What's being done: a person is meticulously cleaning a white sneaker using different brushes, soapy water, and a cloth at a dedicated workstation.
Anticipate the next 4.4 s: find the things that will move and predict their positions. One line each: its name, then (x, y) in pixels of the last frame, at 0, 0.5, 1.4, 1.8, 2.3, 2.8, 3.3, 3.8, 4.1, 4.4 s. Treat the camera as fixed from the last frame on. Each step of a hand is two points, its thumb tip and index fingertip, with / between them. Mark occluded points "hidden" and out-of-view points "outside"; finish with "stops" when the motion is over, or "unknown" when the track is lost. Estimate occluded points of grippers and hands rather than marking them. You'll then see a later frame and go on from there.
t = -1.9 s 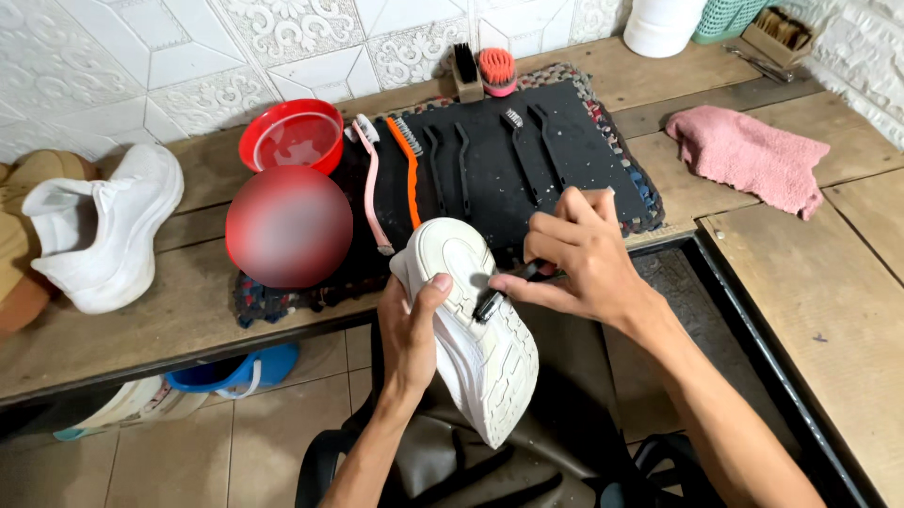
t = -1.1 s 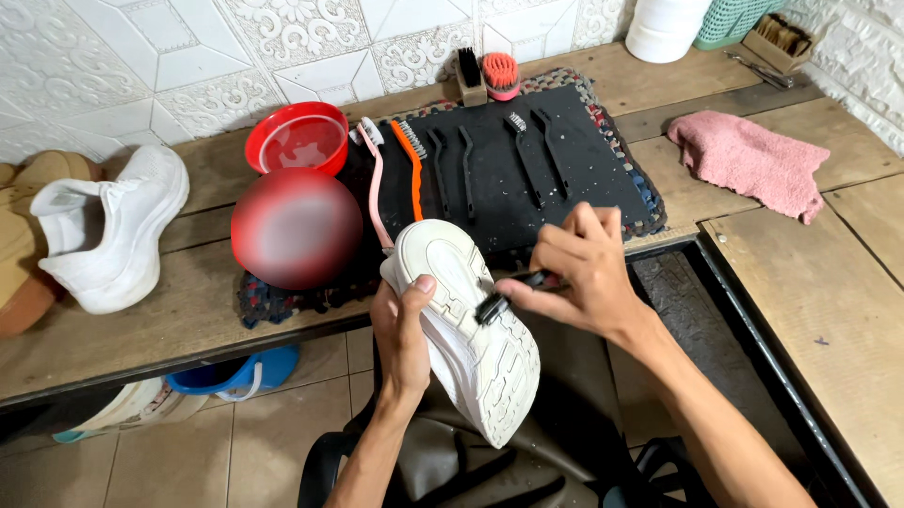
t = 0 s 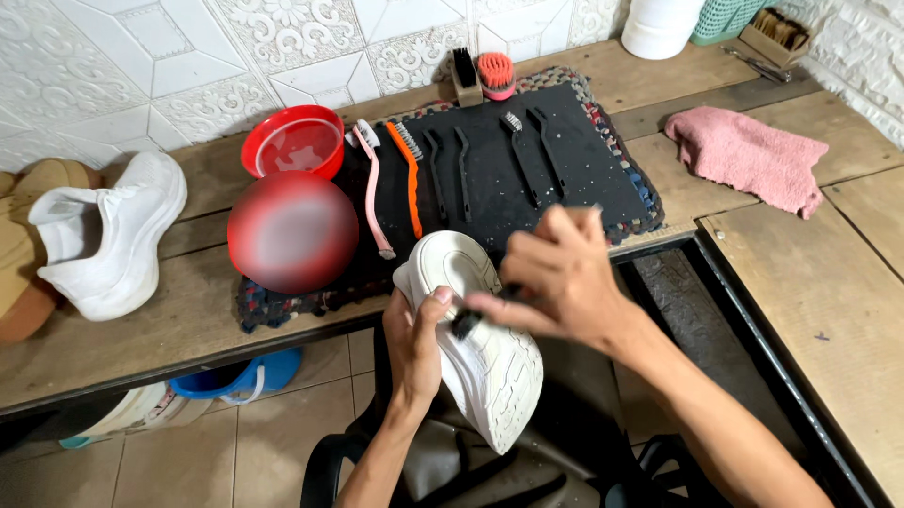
white sneaker: (476, 341) (476, 344) (462, 337) (455, 340) (443, 354) (450, 346) (458, 349) (435, 326) (452, 336) (408, 312)
pink cloth: (749, 155) (749, 155) (749, 155) (749, 155) (749, 155) (749, 153) (460, 307) (461, 334) (470, 291) (482, 359)
black detailing brush: (487, 308) (489, 291) (490, 311) (471, 359) (469, 123) (488, 166) stops
left hand: (452, 291)/(444, 281) (444, 293)/(439, 273) (419, 283)/(419, 264) (421, 273)/(413, 257) (376, 290)/(384, 270) (385, 278)/(408, 282) (428, 273)/(430, 282) (430, 267)/(421, 254) (430, 269)/(428, 266) (358, 258)/(372, 239)
right hand: (466, 303)/(521, 297) (472, 292)/(520, 289) (476, 307)/(522, 305) (471, 330)/(514, 323) (511, 148)/(519, 154) (694, 129)/(711, 116) (476, 330)/(463, 322) (468, 351)/(447, 344) (501, 319)/(464, 293) (498, 363)/(459, 377)

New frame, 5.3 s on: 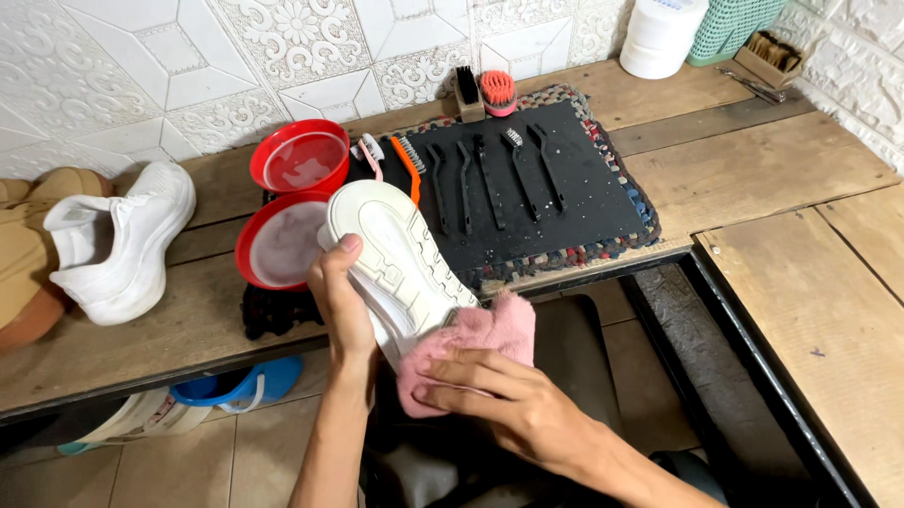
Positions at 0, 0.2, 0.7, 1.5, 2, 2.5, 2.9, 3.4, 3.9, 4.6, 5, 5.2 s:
white sneaker: (400, 282) (416, 301) (433, 301) (439, 306) (415, 278) (463, 292) (454, 288) (404, 242) (427, 261) (457, 340) (448, 341) (446, 345)
pink cloth: (473, 346) (484, 291) (451, 325) (501, 179) (548, 352) (535, 349) (553, 230) (533, 406) (535, 326) (482, 268) (606, 306) (747, 155)
left hand: (355, 241)/(368, 231) (376, 249)/(384, 227) (402, 256)/(406, 256) (374, 244)/(387, 207) (350, 208)/(366, 202) (452, 270)/(444, 219) (432, 254)/(423, 219) (355, 196)/(345, 189) (403, 228)/(363, 203) (427, 271)/(414, 215) (427, 311)/(436, 259) (422, 308)/(434, 274)
right hand: (476, 399)/(426, 381) (505, 323)/(475, 303) (477, 354)/(449, 339) (568, 217)/(516, 199) (582, 344)/(567, 316) (532, 348)/(515, 306) (563, 263)/(561, 211) (571, 384)/(525, 358) (557, 322)/(551, 297) (500, 343)/(472, 311) (654, 274)/(640, 235) (778, 153)/(785, 118)

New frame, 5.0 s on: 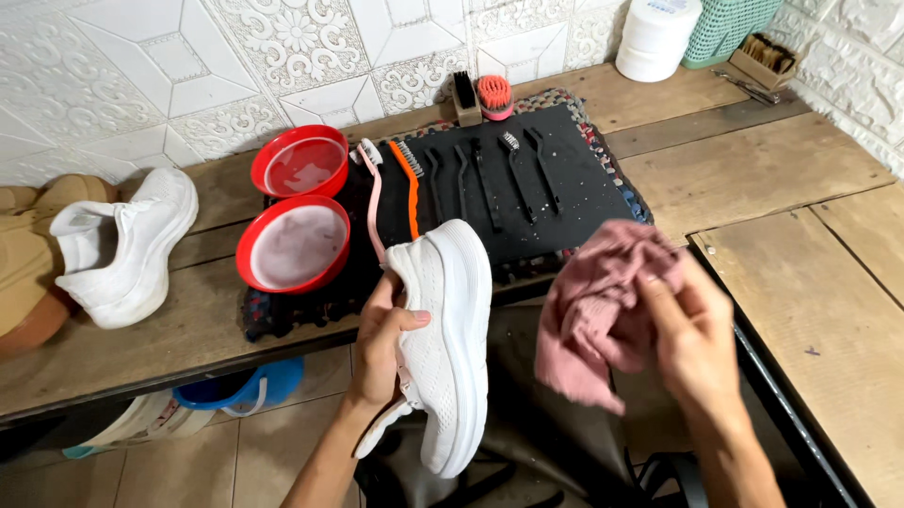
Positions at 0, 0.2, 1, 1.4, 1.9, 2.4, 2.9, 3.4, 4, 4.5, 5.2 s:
white sneaker: (442, 343) (440, 347) (424, 360) (411, 365) (406, 370) (401, 367) (378, 371) (404, 367) (446, 369) (439, 368) (436, 357)
pink cloth: (600, 308) (736, 157) (693, 162) stops
black detailing brush: (462, 183) (462, 183) (462, 183) (462, 183) (448, 167) (328, 177) (292, 217) (437, 249) (485, 254) (476, 262) (469, 330)
left hand: (421, 314)/(430, 263) (416, 311)/(428, 278) (385, 299)/(407, 282) (373, 300)/(392, 296) (368, 301)/(386, 291) (367, 306)/(374, 317) (341, 311)/(354, 311) (388, 299)/(401, 296) (443, 279)/(447, 273) (427, 291)/(426, 276) (408, 262)/(413, 248)
right hand: (643, 275)/(629, 237) (760, 156)/(766, 121) (545, 154)/(559, 158) (533, 162)/(547, 170) (448, 191)/(471, 199) (355, 169)/(364, 167) (322, 203)/(324, 193) (443, 220)/(483, 216) (476, 235)/(522, 250) (498, 240)/(525, 269) (497, 281)/(521, 320)

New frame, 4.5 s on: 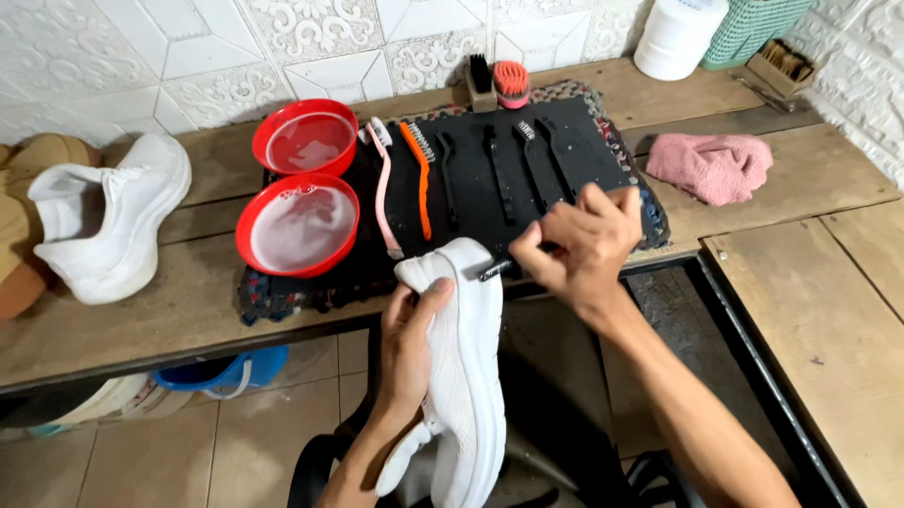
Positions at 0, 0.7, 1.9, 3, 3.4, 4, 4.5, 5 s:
white sneaker: (459, 367) (454, 355) (448, 354) (447, 362) (445, 364) (464, 364) (445, 325) (438, 314)
pink cloth: (709, 167) (709, 167) (709, 167) (709, 167) (709, 167) (700, 173) (487, 405) (491, 398)
black detailing brush: (511, 261) (504, 332) (495, 347) (553, 137) (498, 142) (534, 168) stops
left hand: (452, 288)/(447, 271) (431, 256)/(433, 242) (436, 266)/(434, 247) (430, 281)/(431, 268) (430, 287)/(438, 276) (452, 284)/(455, 277) (433, 260)/(431, 241) (422, 250)/(421, 233)
right hand: (531, 239)/(555, 270) (525, 281)/(547, 322) (522, 294)/(544, 329) (565, 155)/(570, 153) (512, 168)/(536, 177) (731, 161)/(722, 146) (527, 407)/(493, 399) (552, 399)/(506, 414)

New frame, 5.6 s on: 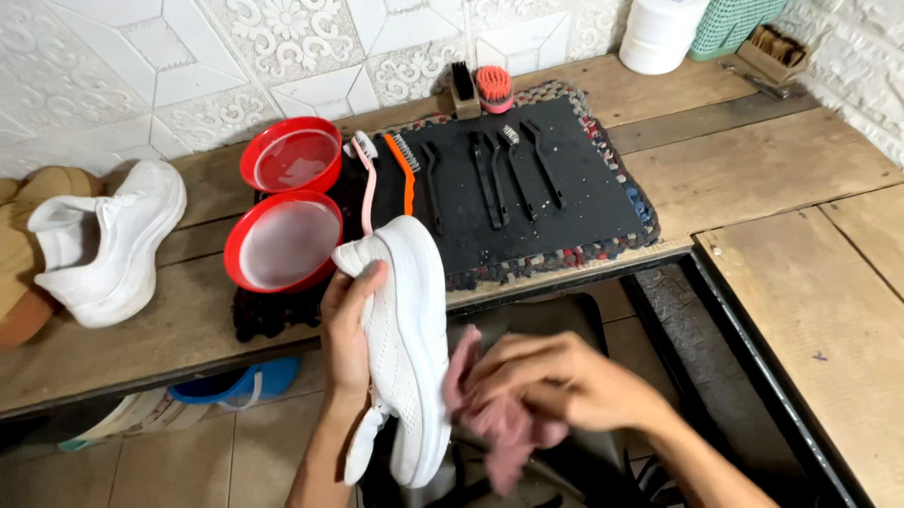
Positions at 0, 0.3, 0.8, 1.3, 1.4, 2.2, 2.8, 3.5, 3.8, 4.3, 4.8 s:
white sneaker: (404, 346) (423, 371) (418, 346) (387, 323) (393, 328) (438, 374) (439, 372) (452, 358) (451, 359) (482, 399) (498, 336)
pink cloth: (497, 412) (447, 250) (488, 262) (584, 319) (665, 258) (681, 172) (768, 185) stops
left hand: (380, 269)/(380, 252) (394, 266)/(400, 246) (379, 258)/(376, 217) (336, 257)/(340, 232) (348, 261)/(357, 239) (411, 382)/(433, 342) (383, 324)/(429, 303) (402, 348)/(432, 292) (374, 332)/(427, 298) (418, 382)/(466, 333) (441, 395)/(437, 318)
right hand: (508, 368)/(475, 390) (483, 302)/(445, 279) (549, 279)/(499, 267) (652, 315)/(608, 314) (731, 263)/(696, 238) (732, 160)/(708, 128) (475, 428)/(487, 300) (448, 419)/(494, 321) (455, 419)/(486, 315) (532, 438)/(483, 333) (546, 342)/(615, 268)

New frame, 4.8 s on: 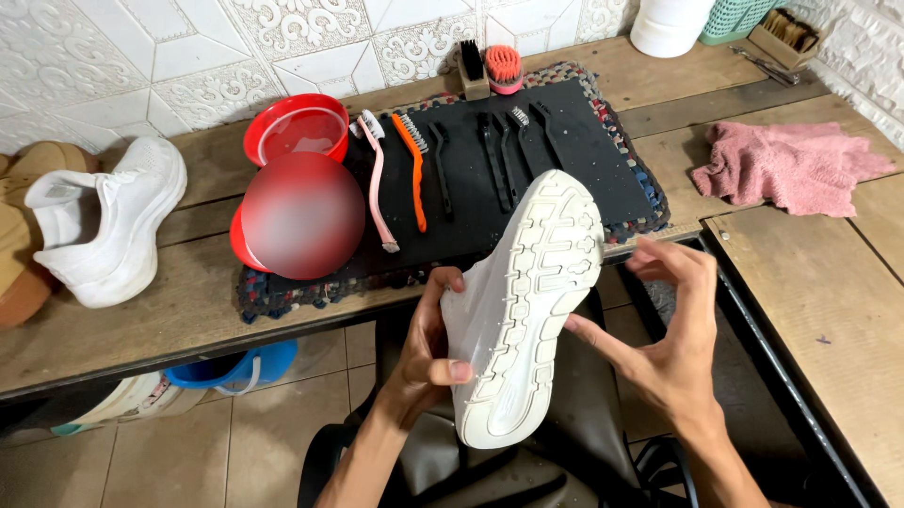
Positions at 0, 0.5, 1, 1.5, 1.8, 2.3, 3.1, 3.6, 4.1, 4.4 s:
white sneaker: (523, 310) (517, 283) (514, 288) (525, 298) (514, 323) (514, 328) (477, 343) (444, 346) (427, 347) (413, 354)
black detailing brush: (506, 159) (506, 159) (506, 159) (506, 159) (506, 159) (506, 159) (506, 159) (506, 159) (421, 118) (268, 148)
left hand: (466, 367)/(459, 292) (494, 367)/(459, 277) (472, 364)/(462, 259) (481, 336)/(488, 273) (446, 317)/(444, 270) (440, 328)/(450, 294) (459, 344)/(460, 294) (401, 303)/(419, 263) (377, 303)/(403, 269) (368, 305)/(404, 270)
right hand: (570, 318)/(646, 244) (566, 302)/(585, 232) (530, 363)/(586, 242) (503, 382)/(592, 254) (534, 374)/(570, 262) (555, 361)/(564, 262) (489, 380)/(519, 263) (486, 182)/(501, 186) (468, 140)/(481, 144) (361, 137)/(365, 135)

